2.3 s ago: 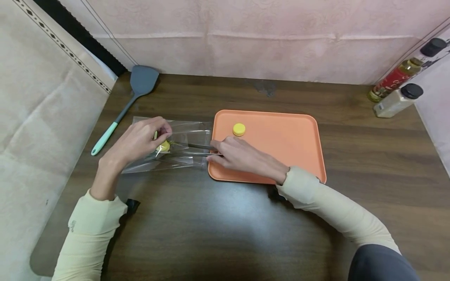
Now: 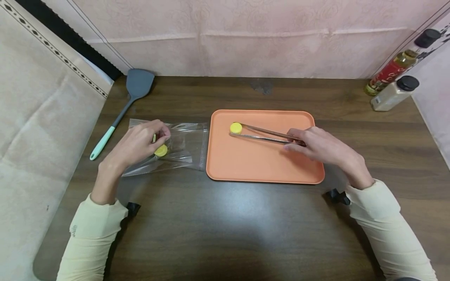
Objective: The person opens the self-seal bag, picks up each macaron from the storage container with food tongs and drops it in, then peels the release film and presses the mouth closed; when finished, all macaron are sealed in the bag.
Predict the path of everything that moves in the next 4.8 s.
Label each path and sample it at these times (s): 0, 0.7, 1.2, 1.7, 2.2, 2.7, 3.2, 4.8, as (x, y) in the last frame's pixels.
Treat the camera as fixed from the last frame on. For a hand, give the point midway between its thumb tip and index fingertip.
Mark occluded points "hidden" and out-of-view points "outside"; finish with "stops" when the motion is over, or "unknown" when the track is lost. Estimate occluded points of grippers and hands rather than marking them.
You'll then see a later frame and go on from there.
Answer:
metal food tongs: (271, 136) (247, 143) (227, 143) (208, 140) (204, 140) (223, 144) (332, 138) (346, 158)
yellow macaron: (236, 128) (211, 141) (189, 142) (173, 137) (170, 139) stops
left hand: (167, 138) (167, 138) (166, 138) (166, 137) (166, 138) (166, 138) (168, 138) (190, 122)
right hand: (286, 148) (265, 152) (240, 152) (218, 148) (212, 148) (240, 154) (341, 157) (324, 169)

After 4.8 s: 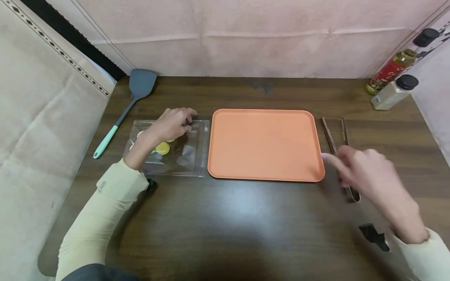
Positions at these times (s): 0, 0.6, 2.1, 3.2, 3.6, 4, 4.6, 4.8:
clear self-seal bag: (170, 148) (169, 147) (199, 186) (268, 178) (269, 178) (268, 178) (259, 179) (259, 179)
yellow macaron: (172, 137) (172, 137) (195, 176) (255, 183) (256, 186) (257, 184) (249, 176) (250, 176)
left hand: (191, 121) (192, 125) (198, 151) (244, 158) (243, 162) (249, 156) (244, 148) (244, 147)
right hand: (324, 167) (188, 188) (229, 207) (317, 173) (321, 176) (323, 178) (251, 155) (242, 144)

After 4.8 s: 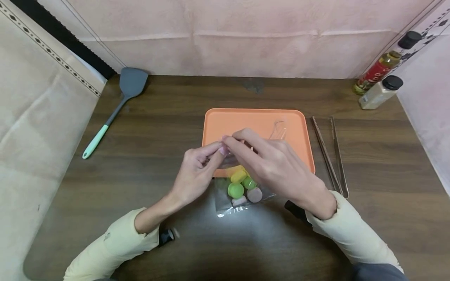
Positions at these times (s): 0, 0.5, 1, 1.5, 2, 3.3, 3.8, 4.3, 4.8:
thin release film strip: hidden hidden hidden hidden hidden hidden (337, 111) (350, 112) (338, 136)
left hand: (232, 148) (230, 152) (227, 159) (228, 155) (227, 156) (229, 144) stops
right hand: (229, 145) (228, 145) (224, 145) (224, 145) (225, 143) (326, 111) (379, 89) (402, 84) unknown

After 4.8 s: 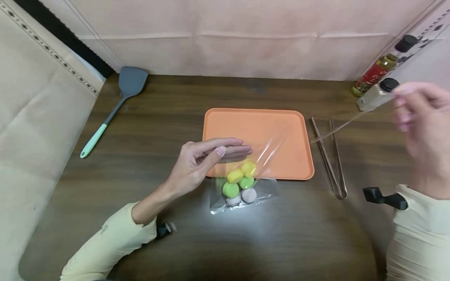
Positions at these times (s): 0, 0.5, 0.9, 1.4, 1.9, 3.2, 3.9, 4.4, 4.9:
clear self-seal bag: (245, 172) (247, 170) (246, 170) (245, 170) (245, 171) (249, 176) (248, 179) stops
thin release film strip: (343, 136) (331, 157) (324, 146) (318, 131) stops
left hand: (234, 146) (234, 146) (234, 146) (233, 146) (232, 145) (217, 151) (233, 154) (238, 152) (232, 157)

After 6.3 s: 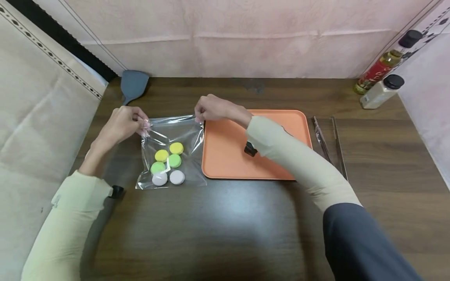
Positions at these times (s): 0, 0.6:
clear self-seal bag: (173, 152) (173, 139)
yellow macaron: (162, 155) (161, 141)
left hand: (145, 123) (152, 116)

